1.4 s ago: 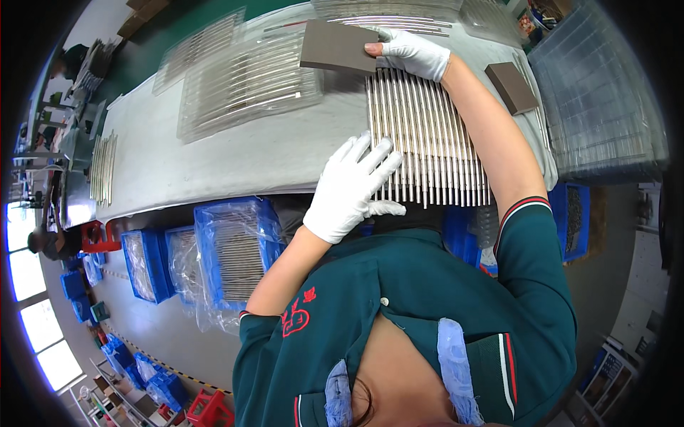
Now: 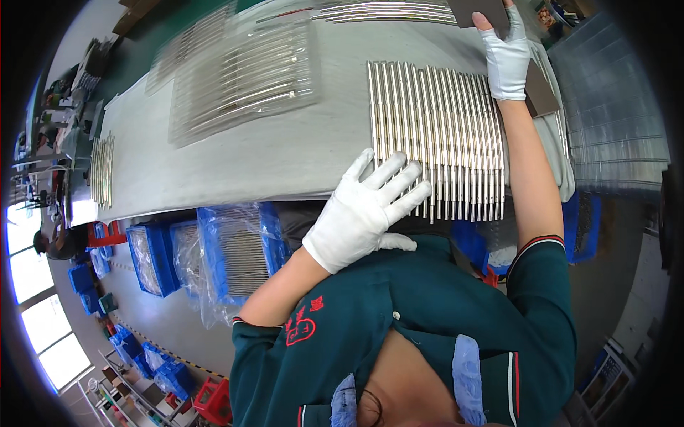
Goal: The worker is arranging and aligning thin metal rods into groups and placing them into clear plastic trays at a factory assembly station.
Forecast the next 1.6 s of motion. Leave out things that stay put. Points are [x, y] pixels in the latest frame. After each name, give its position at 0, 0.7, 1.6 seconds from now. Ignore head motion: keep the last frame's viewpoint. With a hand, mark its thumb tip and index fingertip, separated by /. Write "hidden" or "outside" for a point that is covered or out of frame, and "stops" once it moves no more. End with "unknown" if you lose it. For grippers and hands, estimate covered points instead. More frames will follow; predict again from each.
group of five metal rods: [389, 135] [364, 136] [360, 136]
left hand: [404, 248]/[426, 184] [376, 246]/[386, 183] [366, 251]/[373, 188]

